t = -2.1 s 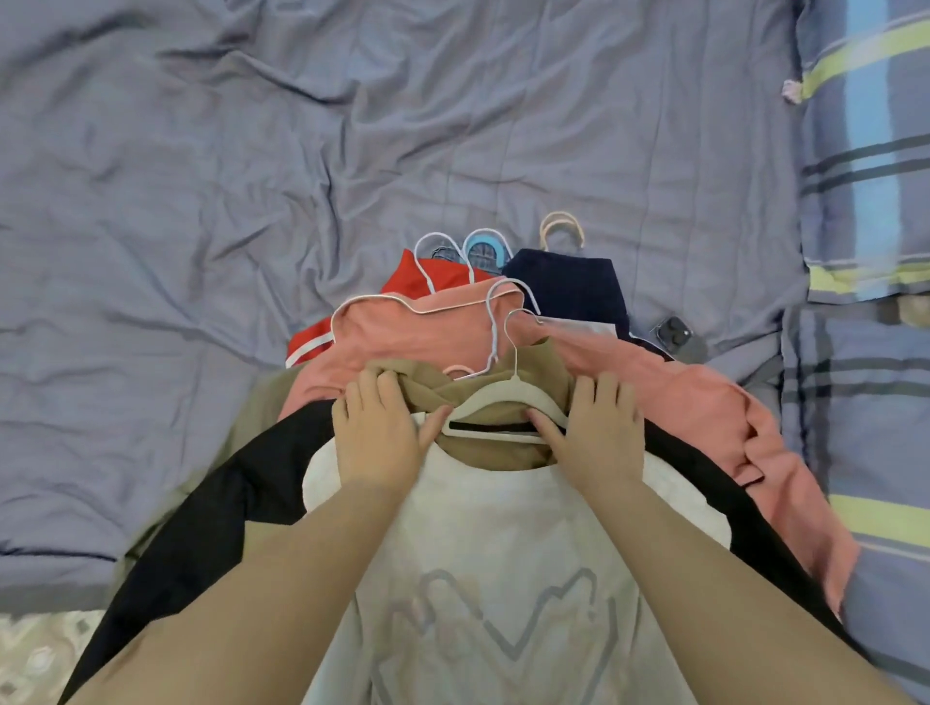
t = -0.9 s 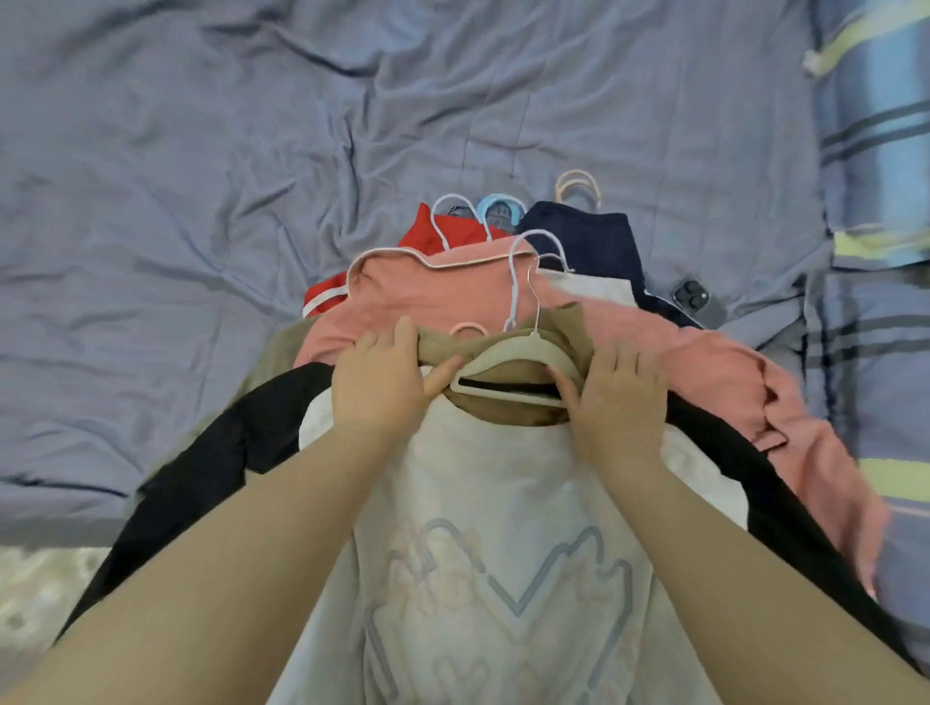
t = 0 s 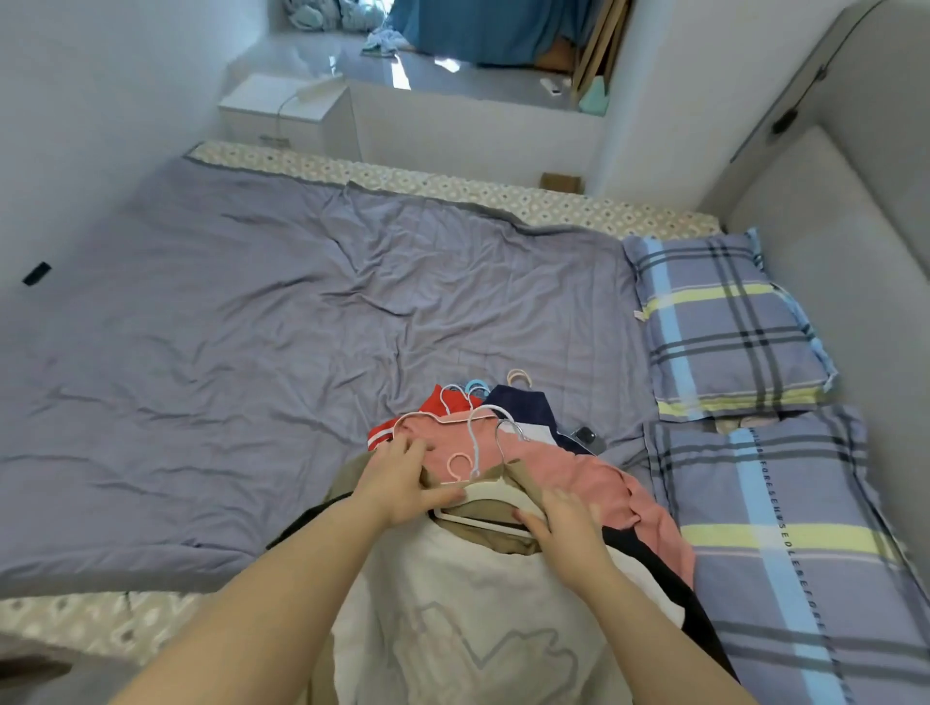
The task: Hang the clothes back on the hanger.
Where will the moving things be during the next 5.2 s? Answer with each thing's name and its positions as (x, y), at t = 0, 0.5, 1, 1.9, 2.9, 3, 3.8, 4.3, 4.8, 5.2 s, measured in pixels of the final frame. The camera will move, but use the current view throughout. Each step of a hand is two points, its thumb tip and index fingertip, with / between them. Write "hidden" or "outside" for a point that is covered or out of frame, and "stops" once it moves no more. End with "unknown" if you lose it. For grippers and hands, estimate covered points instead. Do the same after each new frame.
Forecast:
white printed T-shirt on hanger: (487, 625) (450, 690) outside hidden hidden hidden hidden hidden hidden hidden
khaki and black jacket on hanger: (487, 531) (468, 569) outside hidden hidden hidden hidden hidden hidden hidden
left hand: (465, 492)/(436, 450) (491, 406)/(479, 469) outside unknown
right hand: (519, 502)/(532, 504) (508, 537)/(534, 541) outside unknown

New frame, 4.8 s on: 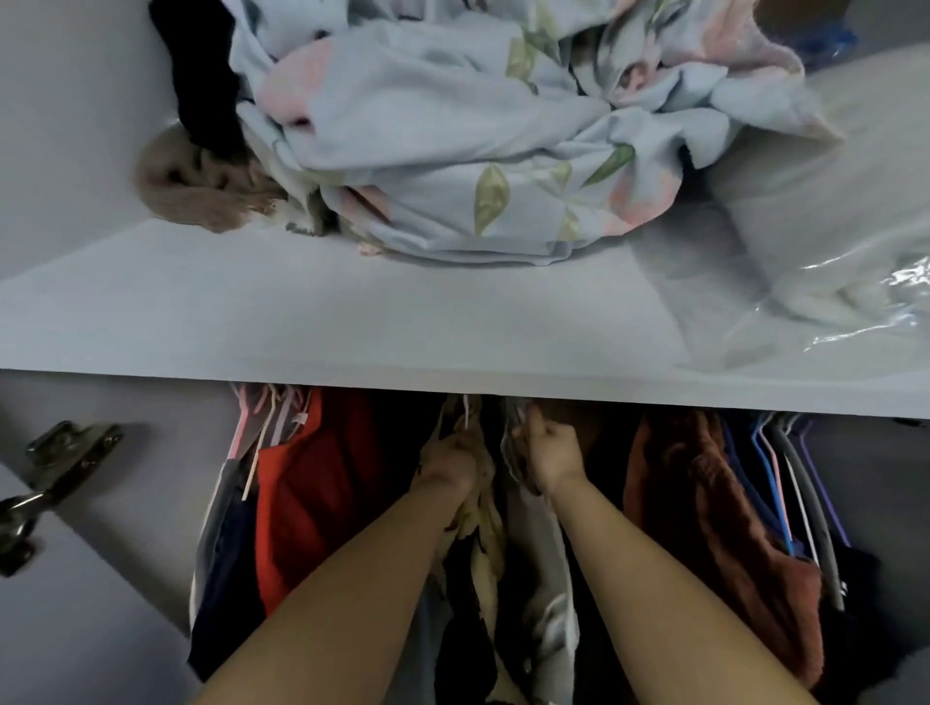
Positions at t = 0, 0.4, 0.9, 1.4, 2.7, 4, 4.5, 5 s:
white printed T-shirt on hanger: (549, 596) (514, 627) (489, 620) (388, 625) (366, 590) outside hidden hidden
khaki and black jacket on hanger: (472, 581) (440, 618) (407, 624) (317, 624) (326, 624) outside hidden hidden
left hand: (466, 433)/(468, 435) (454, 441)/(463, 448) (416, 435)/(427, 448) (321, 438)/(338, 444) (308, 440)/(317, 444) unknown
right hand: (527, 403)/(511, 440) (523, 434)/(505, 427) (504, 431)/(506, 407) (364, 424)/(361, 401) (328, 425)/(328, 402) unknown

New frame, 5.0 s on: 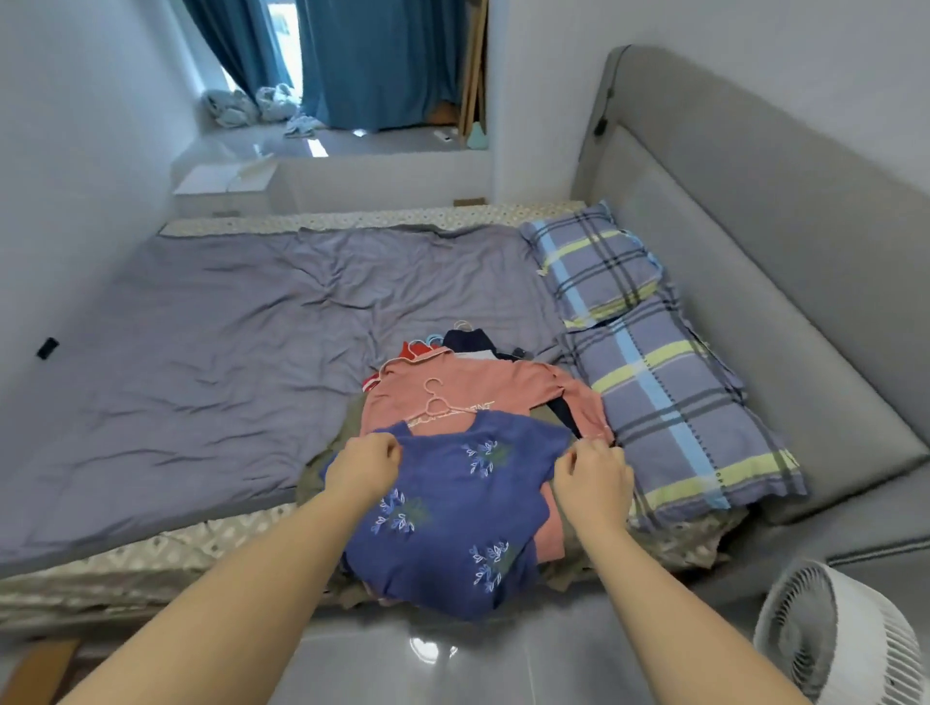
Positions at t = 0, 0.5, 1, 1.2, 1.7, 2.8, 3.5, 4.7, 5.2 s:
blue floral top on hanger: (450, 509) (450, 509) (450, 509) (449, 489) (455, 483) (452, 446) (450, 440) (402, 332) (290, 539)
pink collared shirt on hanger: (472, 392) (472, 392) (472, 392) (472, 392) (472, 392) (442, 408) (438, 397) (351, 307) (137, 501)
left hand: (384, 451)/(390, 467) (372, 396)/(371, 406) (384, 402)/(383, 403) (392, 418)/(390, 417) (405, 402)/(399, 411) (411, 384)/(400, 389) (412, 376)/(400, 383) (291, 170)/(318, 203) outside
right hand: (574, 463)/(576, 475) (498, 389)/(500, 397) (471, 387)/(474, 387) (481, 405)/(485, 399) (481, 394)/(483, 398) (459, 369)/(470, 374) (452, 364)/(467, 370) (380, 249)/(420, 247) (121, 389)/(177, 354)

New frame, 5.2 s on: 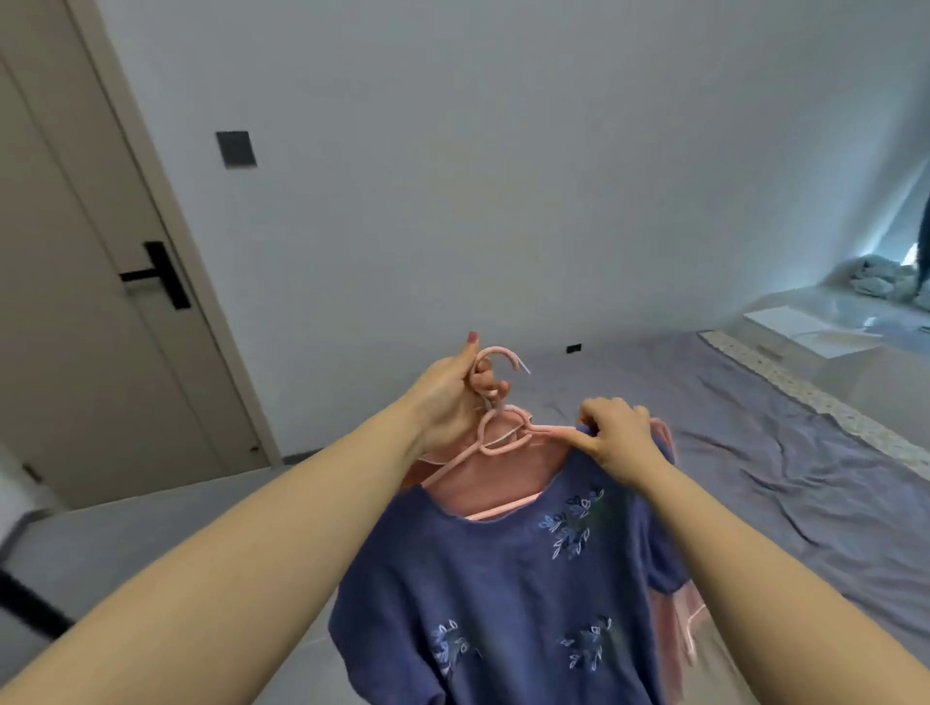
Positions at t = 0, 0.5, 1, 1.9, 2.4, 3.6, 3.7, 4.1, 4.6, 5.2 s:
blue floral top on hanger: (509, 603) (200, 639) (160, 641) outside outside outside outside outside outside hidden
pink collared shirt on hanger: (494, 480) (224, 511) (96, 631) outside outside hidden hidden hidden hidden hidden
left hand: (469, 335)/(477, 372) (184, 360)/(184, 382) (40, 368)/(61, 386) outside outside unknown
right hand: (551, 423)/(593, 433) (255, 419)/(286, 439) (69, 515)/(92, 522) outside outside unknown

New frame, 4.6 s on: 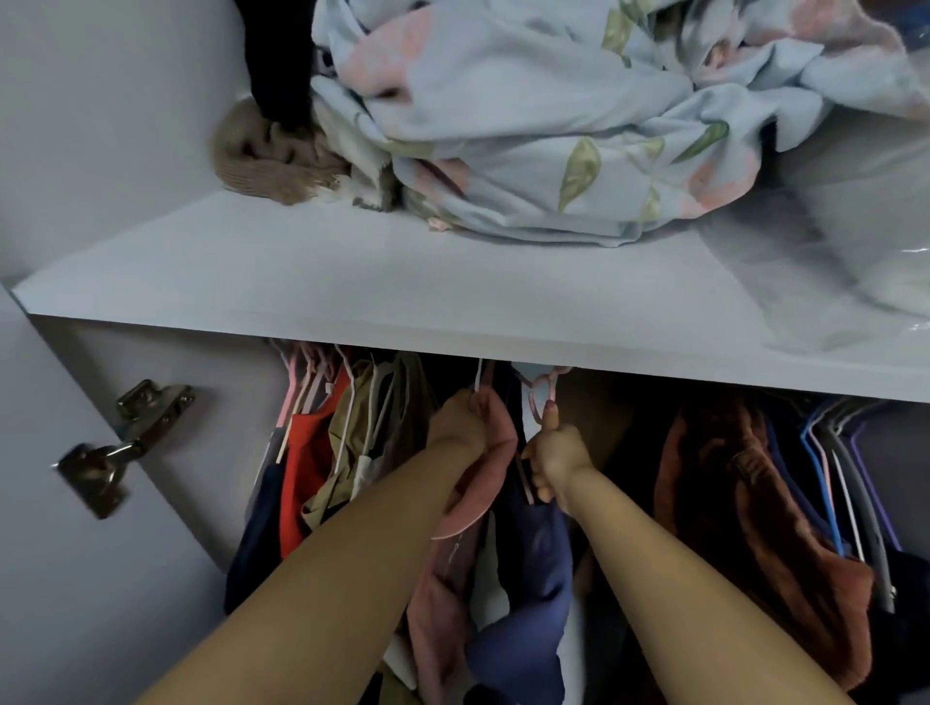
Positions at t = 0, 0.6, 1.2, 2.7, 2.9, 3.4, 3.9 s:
blue floral top on hanger: (530, 596) (414, 574) (384, 582) (418, 640) (418, 640) hidden hidden
pink collared shirt on hanger: (450, 560) (342, 560) (339, 552) (344, 617) (344, 617) hidden hidden
left hand: (472, 398)/(472, 406) (356, 394)/(363, 394) (365, 395)/(374, 400) outside unknown
right hand: (547, 417)/(527, 438) (391, 394)/(384, 434) (386, 379)/(379, 431) outside outside unknown

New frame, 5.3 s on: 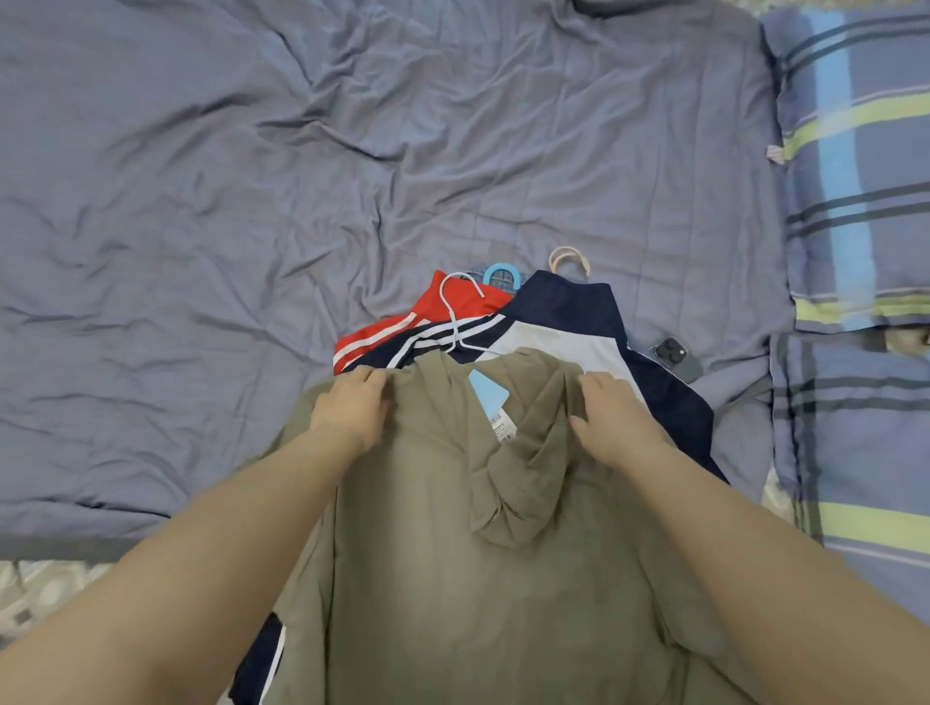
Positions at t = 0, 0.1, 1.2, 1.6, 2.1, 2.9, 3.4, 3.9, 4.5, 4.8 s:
olive hooded jacket on hanger: (480, 538) (479, 534) (510, 464) (505, 453) (508, 460) outside hidden hidden hidden hidden
navy and white track jacket on hanger: (567, 337) (567, 337) (567, 337) (555, 318) (555, 314) (543, 322) hidden hidden hidden hidden
left hand: (384, 398)/(387, 373) (385, 396)/(384, 373) (503, 342)/(464, 337) (507, 326)/(464, 334) (510, 331)/(465, 333) unknown
right hand: (571, 412)/(582, 386) (560, 412)/(576, 380) (613, 339)/(631, 369) (616, 334)/(624, 365) (612, 334)/(624, 363) (701, 428)/(826, 469) unknown

